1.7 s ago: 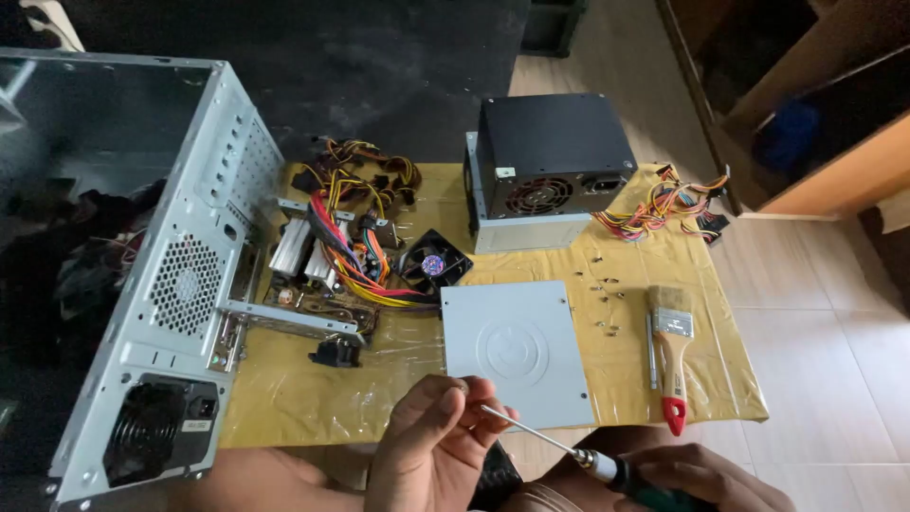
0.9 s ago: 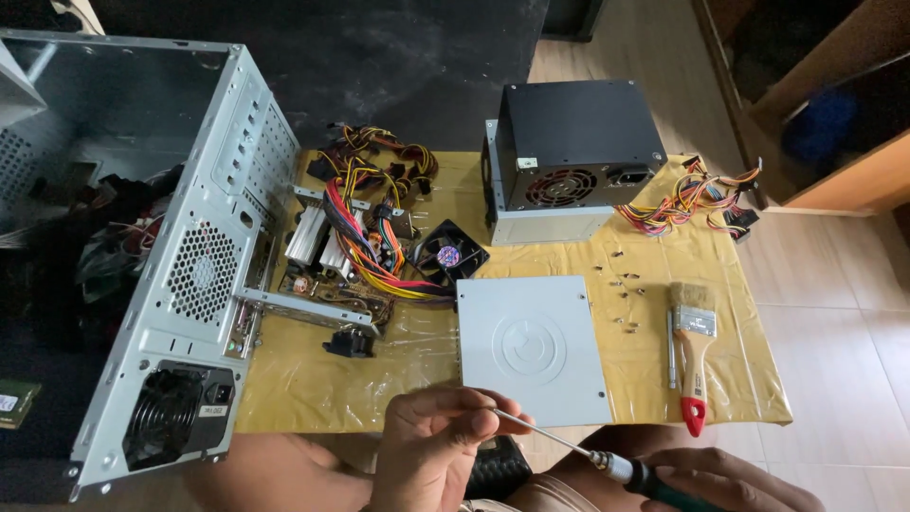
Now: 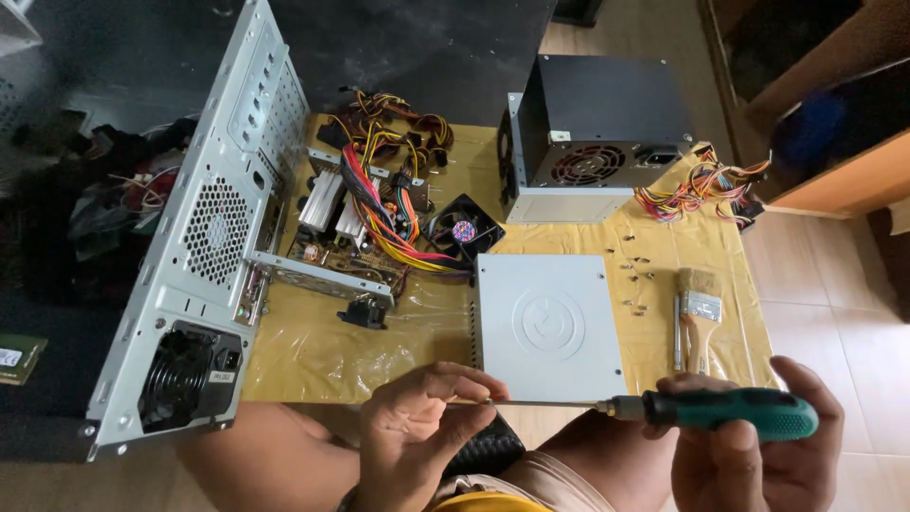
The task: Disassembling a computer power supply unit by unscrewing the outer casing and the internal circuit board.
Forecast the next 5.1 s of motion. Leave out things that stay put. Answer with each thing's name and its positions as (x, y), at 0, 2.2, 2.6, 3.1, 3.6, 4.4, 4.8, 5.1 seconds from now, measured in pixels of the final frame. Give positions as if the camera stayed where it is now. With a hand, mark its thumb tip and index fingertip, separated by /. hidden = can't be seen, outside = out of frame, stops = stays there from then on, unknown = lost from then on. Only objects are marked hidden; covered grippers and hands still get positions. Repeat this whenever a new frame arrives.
green-handled screwdriver: (690, 410) hidden (630, 400) (579, 348) (560, 329) (552, 326) (581, 326) (561, 331)
light grey power supply unit: (545, 327) (530, 298) (532, 299) (538, 291) stops
thin metal screwdriver bit: (540, 404) hidden (528, 375) (489, 352) hidden hidden hidden hidden
left hand: (491, 422)/(483, 403) (490, 382)/(489, 349) (492, 382)/(490, 351) (517, 405)/(505, 336) (535, 374)/(546, 321) (521, 362)/(540, 314) (528, 367)/(542, 322) (526, 364)/(541, 323)

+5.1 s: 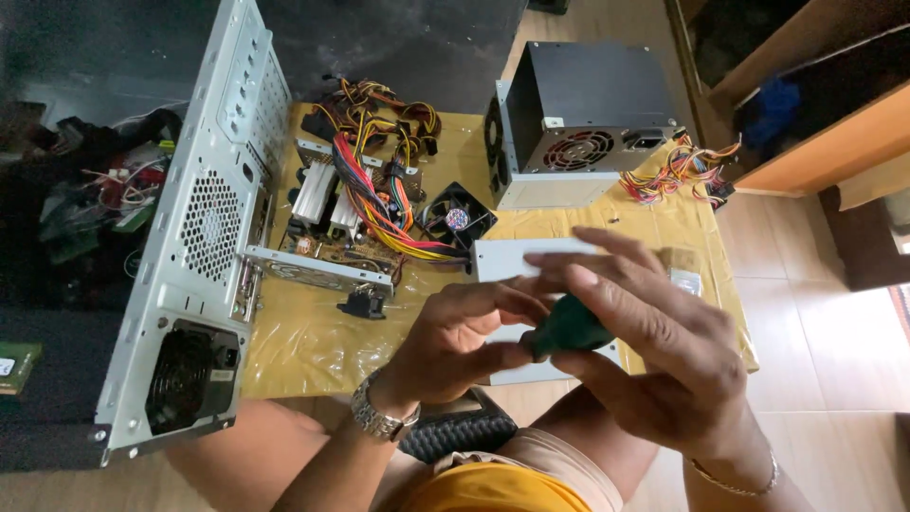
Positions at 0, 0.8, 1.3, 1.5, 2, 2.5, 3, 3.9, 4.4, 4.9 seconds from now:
green-handled screwdriver: (566, 327) (568, 331) (551, 343) (549, 345) (554, 359) (551, 361) (890, 366) (767, 287) (764, 281) (793, 303)
light grey power supply unit: (533, 287) (533, 287) (533, 287) (533, 287) (533, 287) (533, 287) (564, 323) (552, 324) (556, 323) (568, 319)
thin metal screwdriver bit: hidden hidden hidden hidden hidden hidden (703, 322) (685, 260) (685, 260) (686, 278)
left hand: (530, 361)/(543, 319) (530, 374)/(536, 320) (521, 369)/(539, 325) (519, 377)/(540, 338) (517, 379)/(542, 354) (518, 381)/(543, 356) (559, 438)/(532, 320) (556, 395)/(522, 291) (558, 397)/(527, 293) (553, 408)/(522, 308)
right hand: (546, 366)/(570, 269) (528, 369)/(557, 283) (529, 374)/(543, 294) (520, 396)/(540, 310) (529, 399)/(543, 353) (515, 387)/(539, 329) outside (773, 289)/(830, 279) (771, 284)/(825, 274) (820, 310)/(868, 296)

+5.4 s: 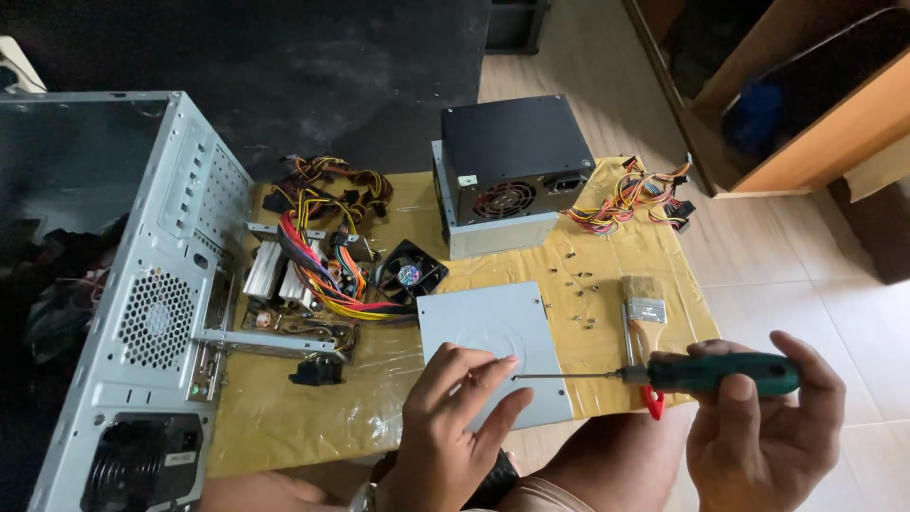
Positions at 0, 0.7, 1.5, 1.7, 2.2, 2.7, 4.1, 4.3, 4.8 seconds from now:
green-handled screwdriver: (690, 374) (725, 451) (701, 462) (700, 460) (677, 432) (591, 318) (416, 263) (396, 263) (415, 249)
light grey power supply unit: (496, 348) (496, 348) (496, 348) (496, 348) (496, 348) (493, 361) stops
thin metal screwdriver bit: (564, 375) (558, 443) (533, 461) (532, 460) (530, 435) (486, 336) (374, 312) (363, 315) hidden
small screw: (515, 377) (498, 433) (469, 453) (471, 454) (473, 437) (448, 342) (391, 320) (389, 321) hidden
left hand: (528, 394)/(518, 361) (475, 448)/(464, 426) (469, 477)/(461, 462) (481, 481)/(464, 469) (457, 511)/(444, 416) (446, 355)/(405, 297) (416, 330)/(398, 283) (428, 317)/(392, 258) (418, 300)/(411, 246)
right hand: (740, 381)/(783, 345) (811, 470)/(863, 418) (790, 496)/(832, 431) (780, 486)/(827, 433) (757, 444)/(782, 395) (621, 320)/(668, 270) (409, 297)/(404, 202) (374, 294)/(367, 207) (362, 293)/(355, 209)

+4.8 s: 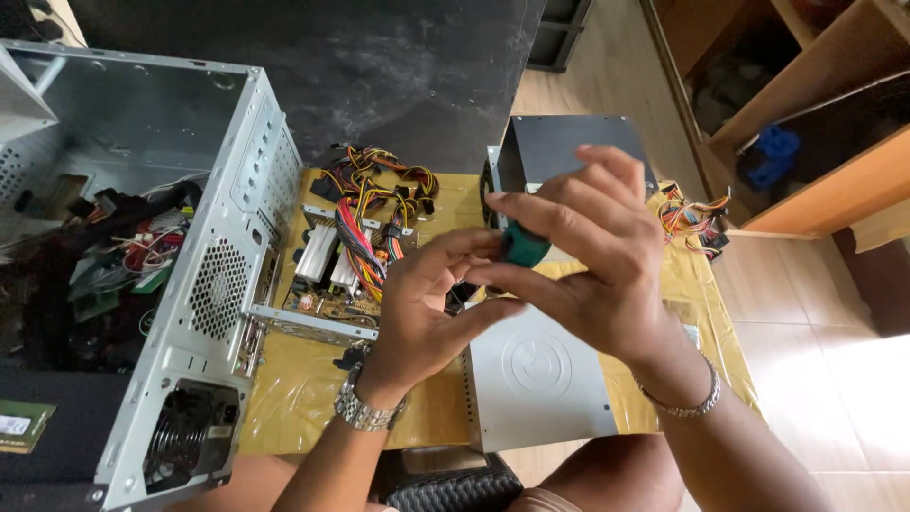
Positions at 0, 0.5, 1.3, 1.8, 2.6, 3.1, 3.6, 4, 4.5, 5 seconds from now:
green-handled screwdriver: (520, 246) (511, 249) (498, 245) (500, 243) (514, 246) (517, 240) (513, 256) (521, 251) (517, 265) (505, 265)
left hand: (504, 296)/(506, 244) (496, 299)/(488, 244) (497, 306)/(493, 255) (499, 294)/(494, 251) (506, 290)/(495, 244) (507, 298)/(504, 262) (504, 302)/(509, 291) (509, 300)/(515, 284) (501, 322)/(506, 297) (534, 391)/(436, 327)
right hand: (468, 282)/(486, 199) (471, 277)/(484, 199) (478, 269)/(477, 206) (474, 265)/(474, 194) (462, 266)/(479, 206) (456, 254)/(479, 200) (474, 271)/(483, 212) (473, 267)/(496, 200) (457, 264)/(503, 213) (500, 264)/(511, 200)

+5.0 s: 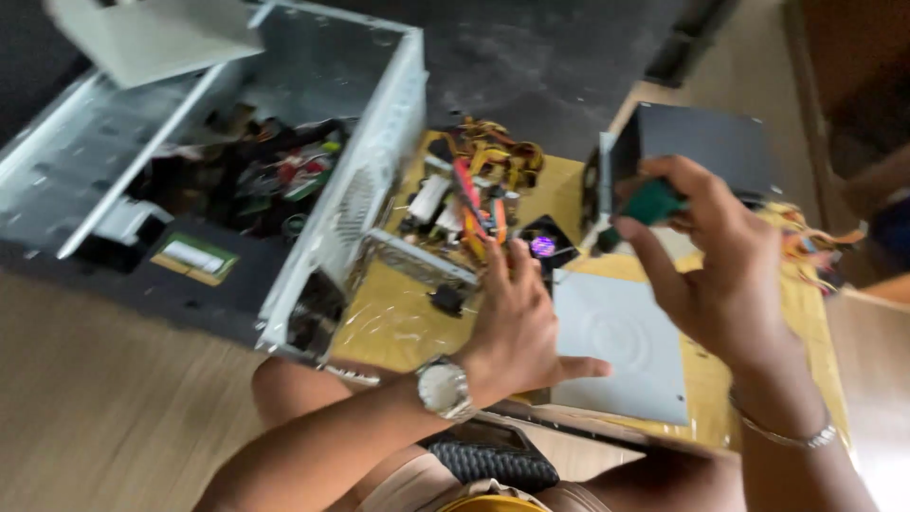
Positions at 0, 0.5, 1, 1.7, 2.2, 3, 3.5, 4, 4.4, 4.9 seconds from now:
green-handled screwdriver: (643, 209) (636, 218) (669, 248) (831, 450) (829, 445) (824, 433) stops
light grey power supply unit: (620, 346) (614, 349) (615, 344) (607, 362) (630, 363) (670, 274) (707, 207) (736, 152) (756, 115) (802, 106)
thin metal screwdriver bit: hidden (565, 276) (576, 278) (814, 380) hidden hidden hidden hidden hidden hidden
left hand: (611, 365)/(522, 291) (598, 366)/(517, 302) (608, 366)/(539, 301) (546, 381)/(508, 305) (562, 370)/(548, 317) (507, 360)/(531, 327) (528, 362)/(541, 332) (540, 364)/(545, 334) (548, 371)/(548, 337) (535, 374)/(536, 341)
right hand: (620, 224)/(653, 161) (621, 238)/(658, 184) (645, 257)/(708, 213) (820, 441)/(863, 466) (734, 471)/(776, 388) (657, 377)/(633, 218) unknown

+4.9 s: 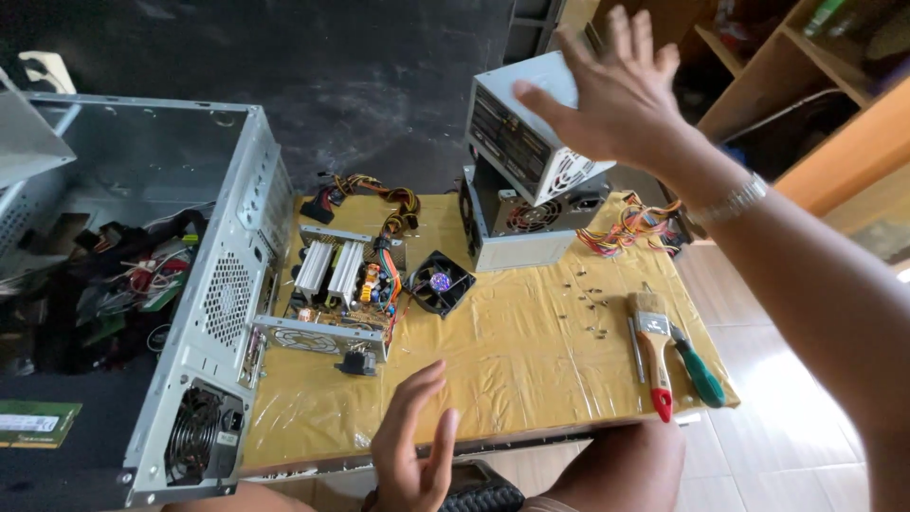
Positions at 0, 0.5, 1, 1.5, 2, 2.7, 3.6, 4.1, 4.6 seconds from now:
green-handled screwdriver: (695, 366) (695, 366) (695, 366) (695, 366) (695, 366) (721, 366) (703, 392) (635, 469) (658, 457)
open power supply with circuit board: (338, 290) (338, 290) (346, 316) (442, 363) (444, 363) (452, 350) (464, 353) stops
small black cooling fan: (439, 283) (439, 283) (483, 333) (558, 364) (533, 329) (552, 320) stops
thin metal screwdriver bit: hidden hidden hidden hidden hidden (669, 304) (613, 385) (566, 454) (576, 445)
left hand: (450, 415)/(442, 382) (366, 375)/(349, 336) (413, 381)/(371, 346) (515, 458)/(477, 402) (510, 458)/(467, 408) (535, 406)/(527, 378) (550, 413)/(545, 379) (596, 455)/(596, 438) (592, 447)/(592, 423)
right hand: (525, 93)/(556, 34) (444, 342)/(447, 296) (483, 371)/(485, 336) (581, 367)/(581, 357) (542, 379)/(546, 347) (704, 366)/(717, 353) (680, 407)/(674, 381) (614, 486)/(587, 474) (605, 465)/(616, 459)

